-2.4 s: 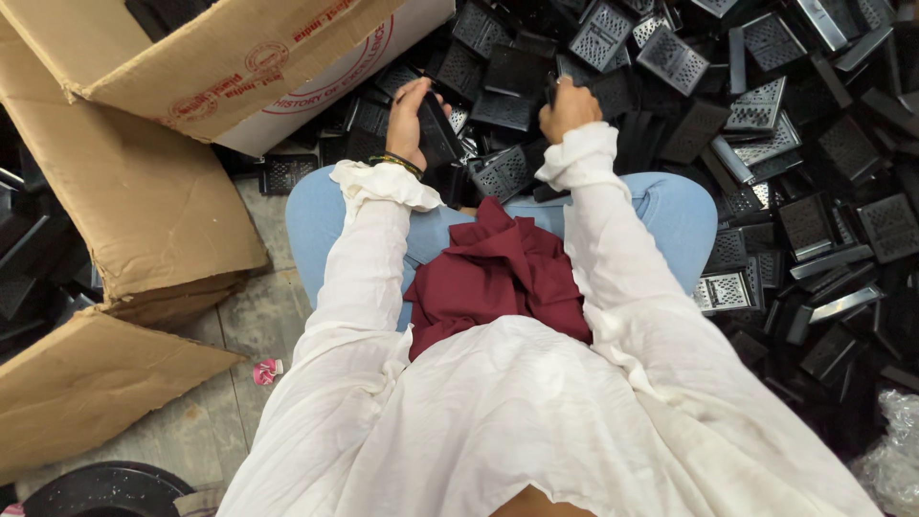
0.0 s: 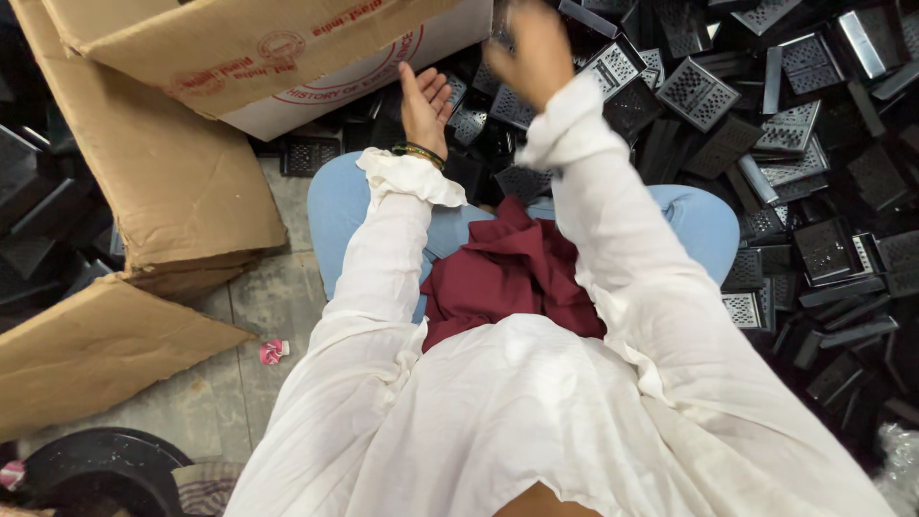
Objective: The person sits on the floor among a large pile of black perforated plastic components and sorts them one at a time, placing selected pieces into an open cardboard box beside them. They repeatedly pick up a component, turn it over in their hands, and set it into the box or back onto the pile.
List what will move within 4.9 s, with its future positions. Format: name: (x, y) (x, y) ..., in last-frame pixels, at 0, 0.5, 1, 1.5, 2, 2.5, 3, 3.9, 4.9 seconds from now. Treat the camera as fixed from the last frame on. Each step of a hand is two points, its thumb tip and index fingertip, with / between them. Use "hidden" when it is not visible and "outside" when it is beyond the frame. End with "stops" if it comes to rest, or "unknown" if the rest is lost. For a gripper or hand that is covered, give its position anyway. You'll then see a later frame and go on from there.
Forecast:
black plastic grater body: hidden (510, 81) (444, 117) (447, 121) (448, 122) (460, 142) (465, 148) (467, 134) hidden
black plastic cover: hidden hidden hidden hidden (532, 91) (523, 92) (493, 98) (464, 105) hidden
left hand: (396, 56)/(437, 59) (473, 77)/(482, 75) (422, 59)/(418, 51) (430, 62)/(429, 56) (438, 65)/(439, 63) (464, 78)/(468, 90) (488, 104)/(490, 98) (477, 90)/(473, 65) (394, 59)/(425, 61)

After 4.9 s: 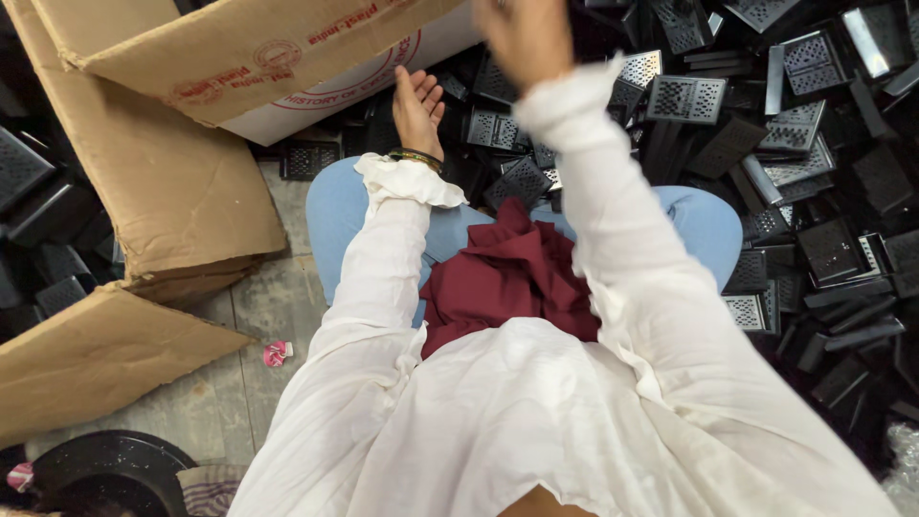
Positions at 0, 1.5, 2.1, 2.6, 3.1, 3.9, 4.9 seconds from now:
black plastic grater body: hidden (472, 143) (477, 131) (470, 114) hidden hidden hidden
black plastic cover: hidden hidden hidden hidden hidden (529, 133) (488, 111)
left hand: (393, 59)/(424, 60) (460, 79)/(494, 84) (475, 86)/(483, 67) (466, 81)/(473, 50) (392, 62)/(437, 60) (448, 64)/(439, 56) (405, 69)/(464, 55)

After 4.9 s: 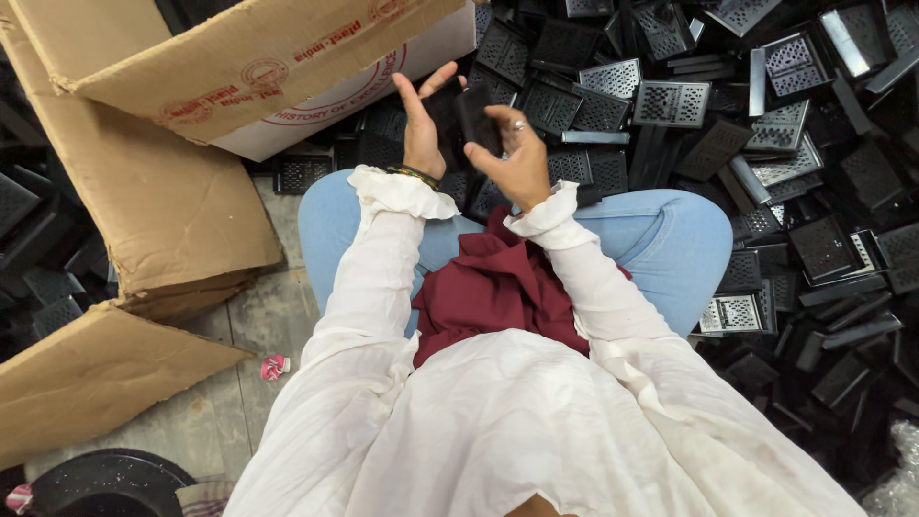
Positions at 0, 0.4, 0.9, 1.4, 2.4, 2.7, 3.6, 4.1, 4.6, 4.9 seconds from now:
black plastic grater body: (445, 124) (467, 130) (460, 122) hidden hidden hidden hidden hidden hidden hidden
black plastic grater body: hidden hidden hidden hidden (437, 132) (439, 128) (456, 124) (455, 122) hidden hidden
black plastic cover: hidden hidden hidden hidden hidden (487, 145) (459, 113) hidden hidden hidden
left hand: (395, 83)/(453, 68) (457, 91)/(470, 79) (456, 93)/(460, 63) (354, 83)/(381, 76) (408, 65)/(420, 74) (386, 71)/(429, 76) (426, 85)/(458, 78) (445, 86)/(456, 63) (352, 85)/(383, 72) (371, 75)/(398, 73)
right hand: (469, 149)/(485, 112) (459, 154)/(479, 114) (488, 135)/(487, 125) (452, 59)/(453, 32) (495, 155)/(481, 112) (483, 154)/(471, 115) (451, 150)/(464, 113) (485, 132)/(480, 125) (452, 55)/(454, 55) (449, 201)/(456, 166)

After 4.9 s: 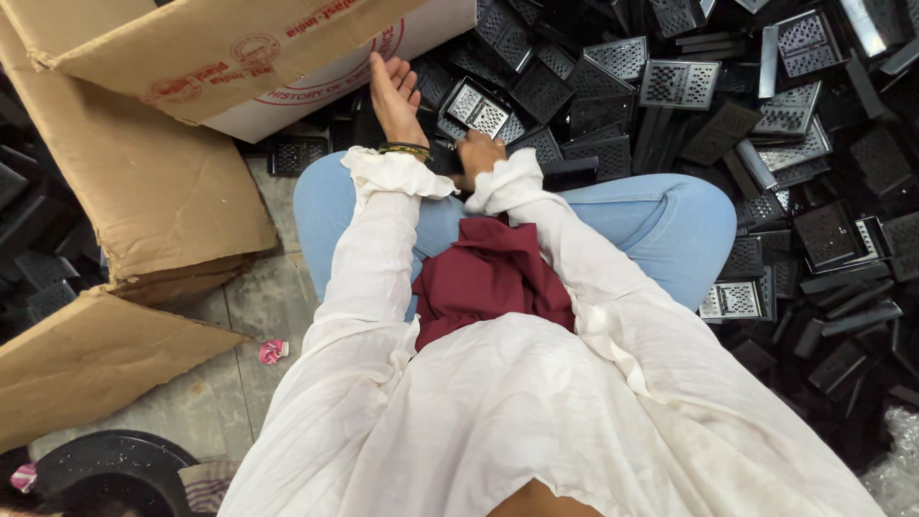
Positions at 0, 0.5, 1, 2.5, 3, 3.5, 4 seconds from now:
black plastic grater body: hidden hidden (450, 93) (446, 113) (463, 117) (455, 104) hidden
left hand: (367, 51)/(396, 49) (414, 47)/(429, 59) (454, 63)/(416, 58) (388, 59)/(451, 55) (470, 93)/(463, 63) (443, 64)/(454, 37) (359, 60)/(390, 53)
right hand: (448, 184)/(455, 148) (449, 173)/(450, 138) (463, 126)/(477, 102) (464, 142)/(475, 102) (451, 148)/(466, 105) (485, 110)/(485, 94) (444, 44)/(478, 9)

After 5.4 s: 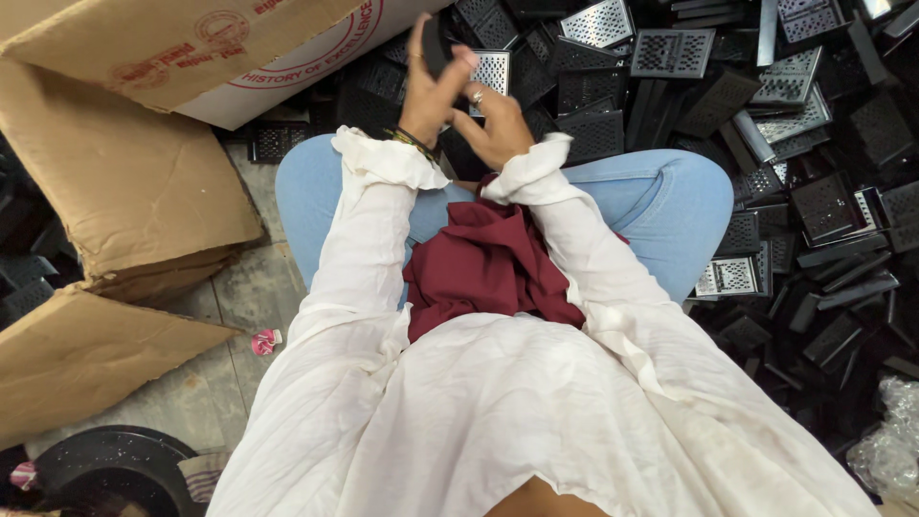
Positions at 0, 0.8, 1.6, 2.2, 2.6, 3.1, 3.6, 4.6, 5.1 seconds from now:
black plastic grater body: (435, 52) (415, 83) (448, 108) (428, 84) (455, 84) (446, 74) hidden hidden hidden
black plastic cover: hidden hidden (512, 73) (457, 79) (449, 65) hidden hidden hidden hidden
black plastic cover: hidden hidden hidden hidden hidden hidden hidden (471, 146) (478, 115)
left hand: (467, 57)/(426, 11) (407, 43)/(388, 23) (454, 50)/(454, 63) (380, 33)/(441, 31) (452, 52)/(455, 30) (418, 35)/(441, 9) (347, 26)/(387, 20) (392, 23)/(399, 1) (359, 20)/(411, 9)

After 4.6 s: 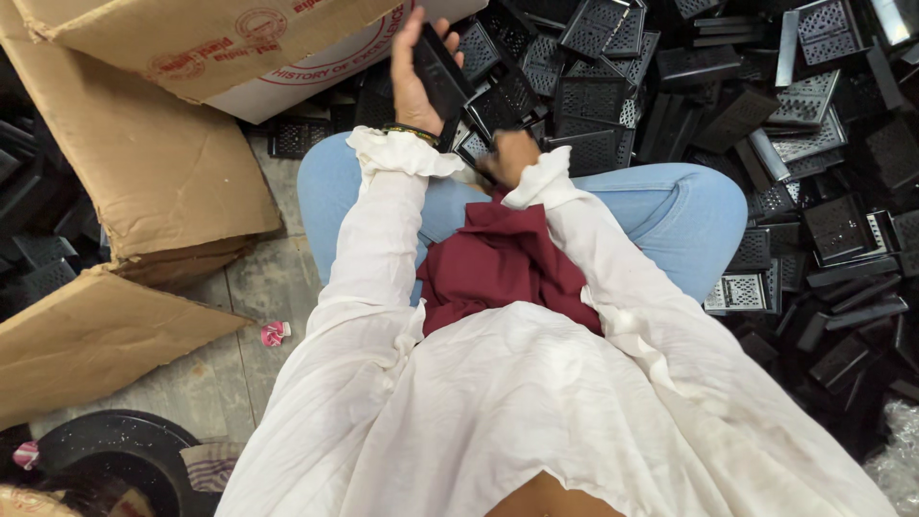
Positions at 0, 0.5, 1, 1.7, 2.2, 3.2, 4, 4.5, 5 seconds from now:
black plastic grater body: (439, 72) (442, 72) (461, 79) (469, 79) hidden hidden hidden hidden hidden
black plastic cover: (485, 152) (494, 123) (474, 76) hidden hidden hidden hidden hidden hidden
black plastic grater body: hidden hidden hidden hidden hidden (442, 90) (464, 132) (468, 138) (465, 98)
black perforated plastic piece: hidden hidden hidden hidden hidden (491, 126) (510, 94) (498, 94) (501, 81)
left hand: (417, 29)/(424, 8) (385, 25)/(435, 16) (419, 34)/(466, 24) (441, 37)/(469, 13) (371, 26)/(412, 21) (435, 35)/(418, 24) (498, 83)/(494, 86) (497, 86)/(498, 92) (408, 28)/(466, 28)
right hand: (473, 155)/(492, 126) (495, 147)/(511, 106) (467, 113)/(483, 79) (497, 94)/(496, 75) (476, 54)/(481, 47) (474, 164)/(477, 145) (529, 100)/(530, 92) (545, 78)/(568, 57) (497, 118)/(509, 75)

